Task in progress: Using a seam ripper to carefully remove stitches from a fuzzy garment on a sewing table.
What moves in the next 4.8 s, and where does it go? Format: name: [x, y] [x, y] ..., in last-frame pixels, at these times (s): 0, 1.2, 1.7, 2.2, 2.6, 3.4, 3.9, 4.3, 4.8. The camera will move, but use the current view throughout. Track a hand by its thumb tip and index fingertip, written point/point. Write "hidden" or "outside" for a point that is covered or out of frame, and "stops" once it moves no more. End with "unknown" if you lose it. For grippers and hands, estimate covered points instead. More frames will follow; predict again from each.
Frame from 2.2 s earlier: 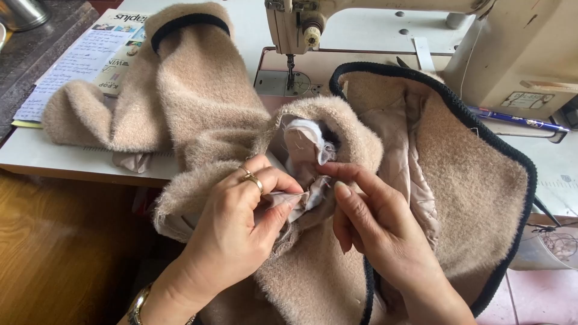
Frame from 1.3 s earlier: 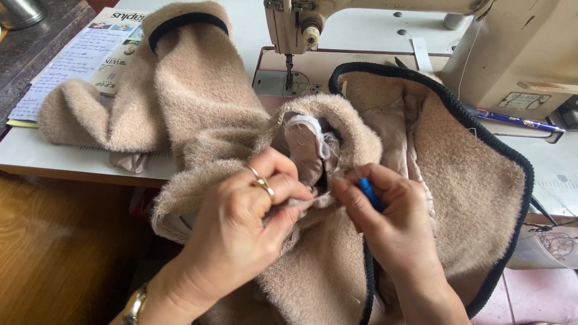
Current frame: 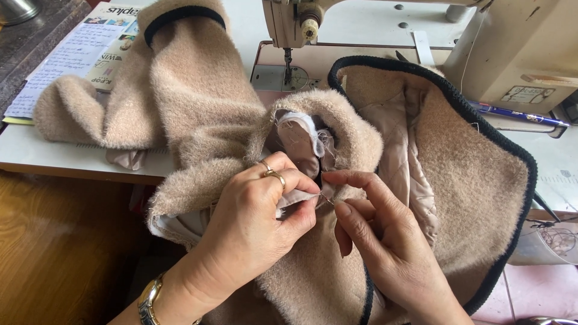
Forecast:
blue-handled seam ripper: [332, 203] [355, 197] [364, 192] [376, 220] [321, 204] [316, 194] [318, 173] [349, 196] [362, 195]
left hand: [316, 198]/[318, 193] [300, 196]/[303, 188] [309, 184]/[304, 177] [300, 199]/[301, 193] [299, 198]/[299, 195] [307, 206]/[300, 199] [316, 211]/[324, 209] [288, 196]/[298, 185] [334, 190]/[303, 193]
right hand: [340, 207]/[323, 179] [326, 199]/[310, 167] [337, 191]/[328, 178] [341, 204]/[328, 175] [328, 210]/[311, 179] [322, 201]/[306, 187] [322, 174]/[301, 189] [318, 198]/[320, 195] [333, 194]/[340, 196]

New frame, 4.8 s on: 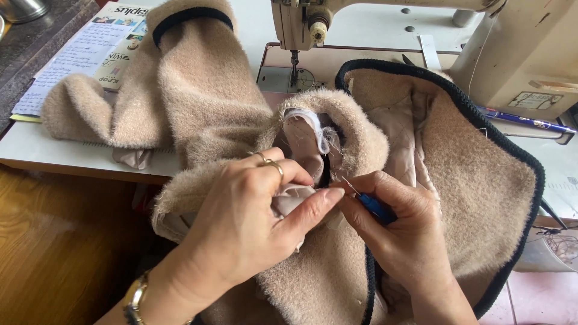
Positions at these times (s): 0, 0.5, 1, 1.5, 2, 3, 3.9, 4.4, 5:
blue-handled seam ripper: [368, 200] [372, 204] [323, 209] [323, 209] [328, 180] [365, 206] [322, 210] stops
left hand: [341, 196]/[309, 197] [308, 202]/[301, 207] [311, 203]/[308, 205] [311, 202]/[305, 206] [325, 220]/[317, 230] [320, 202]/[307, 200] [307, 206]/[308, 205] stops
right hand: [338, 199]/[345, 201] [344, 199]/[338, 175] [329, 217]/[313, 187] [329, 218]/[310, 189] [333, 186]/[319, 208] [335, 203]/[331, 198] [329, 216]/[309, 188] stops

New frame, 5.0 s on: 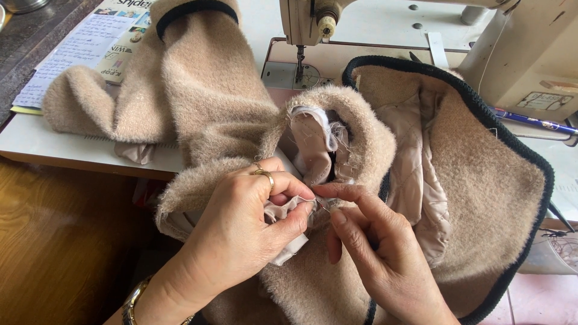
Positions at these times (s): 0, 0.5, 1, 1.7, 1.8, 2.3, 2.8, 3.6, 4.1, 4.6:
blue-handled seam ripper: [328, 211] [320, 199] [356, 203] [368, 198] [368, 198] [368, 198] [323, 205] [319, 202] [325, 173] [355, 199]
left hand: [312, 206]/[312, 206] [316, 209]/[319, 211] [302, 201]/[304, 197] [321, 205]/[294, 204] [316, 203]/[301, 188] [313, 203]/[309, 209] [307, 201]/[308, 202] [311, 203]/[306, 205] [311, 216]/[315, 215] [293, 186]/[287, 194]
right hand: [334, 216]/[313, 191] [330, 204]/[311, 198] [326, 203]/[323, 195] [339, 195]/[332, 189] [339, 195]/[333, 187] [338, 192]/[333, 185] [328, 215]/[310, 187] [324, 210]/[307, 184] [331, 182]/[310, 178] [330, 198]/[331, 194]

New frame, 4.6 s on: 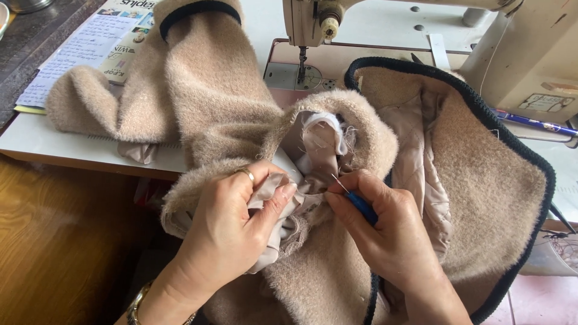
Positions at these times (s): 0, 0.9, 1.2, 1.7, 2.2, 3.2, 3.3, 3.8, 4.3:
beige fuzzy coat with black trim: [319, 170] [318, 170] [318, 171] [317, 170] [316, 170] [316, 171] [315, 172] [289, 172] [293, 175]
blue-handled seam ripper: [356, 200] [318, 211] [349, 239] [348, 240] [310, 204] [374, 201] [366, 199] [336, 171] [342, 157]
left hand: [294, 187]/[288, 195] [299, 204]/[273, 225] [295, 201]/[293, 218] [295, 201]/[297, 210] [301, 208]/[303, 203] [292, 182]/[291, 179] [312, 178]/[306, 173] [273, 285]/[221, 171] [255, 114]/[234, 67]
right hand: [331, 199]/[332, 195] [324, 221]/[307, 194] [318, 219]/[305, 188] [315, 221]/[302, 189] [315, 212]/[302, 191] [329, 211]/[330, 194] [309, 218]/[319, 179] [304, 175]/[300, 168] [301, 162]/[291, 139]

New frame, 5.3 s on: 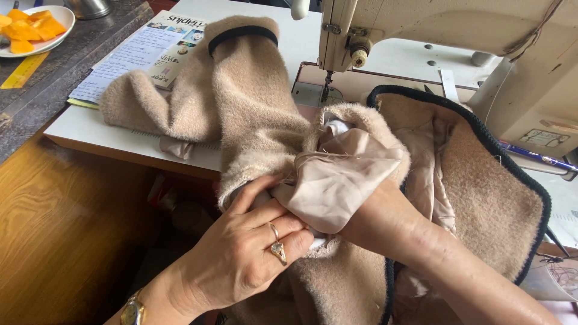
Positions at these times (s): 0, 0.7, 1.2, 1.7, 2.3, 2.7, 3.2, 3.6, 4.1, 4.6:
beige fuzzy coat with black trim: [325, 181] [337, 185] [342, 173] [334, 185] [342, 178] [350, 170] [359, 174] [371, 169] stops
blue-handled seam ripper: hidden [408, 152] [407, 183] [420, 154] [436, 118] [464, 126] [506, 138] [464, 153] [437, 200] [465, 196]
left hand: [307, 233]/[307, 238] [317, 243]/[286, 183] [305, 91]/[324, 89] [342, 147]/[324, 114] [328, 263]/[358, 256] [308, 252]/[311, 224] [343, 195]/[341, 190] [357, 176]/[362, 169] [372, 185]/[367, 179] [357, 204]/[361, 195]
right hand: [316, 211]/[304, 177] [363, 166]/[354, 158] [357, 196]/[381, 205] [331, 167]/[350, 155] [401, 144]/[368, 127] [360, 113]/[354, 118] [423, 157]/[440, 101] [398, 149]/[381, 137] [390, 188]/[379, 174] [415, 185]/[399, 170]

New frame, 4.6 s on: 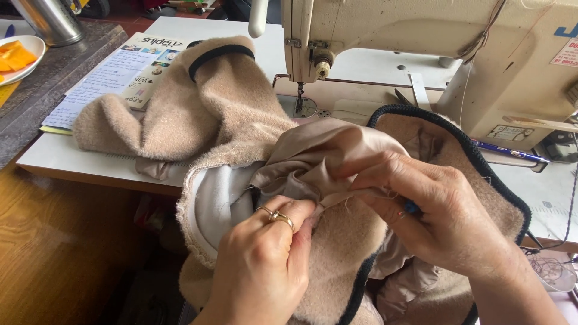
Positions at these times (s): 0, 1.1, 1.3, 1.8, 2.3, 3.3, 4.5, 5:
beige fuzzy coat with black trim: [318, 183] [322, 169] [318, 173] [316, 175] stops
blue-handled seam ripper: [406, 205] [382, 212] [375, 200] [370, 201] [366, 202] [361, 201] [362, 192] [387, 169]
left hand: [312, 218]/[316, 209] [322, 178]/[324, 190] [314, 176]/[322, 188] [312, 177]/[318, 189] [312, 177]/[316, 190] [312, 179]/[315, 194] [311, 196]/[312, 204] [303, 195]/[306, 199]
right hand: [360, 197]/[346, 183] [347, 205]/[324, 175] [352, 188]/[323, 171] [342, 194]/[323, 174] [341, 196]/[322, 173] [336, 196]/[324, 176] [342, 194]/[317, 146] [357, 166]/[365, 167]

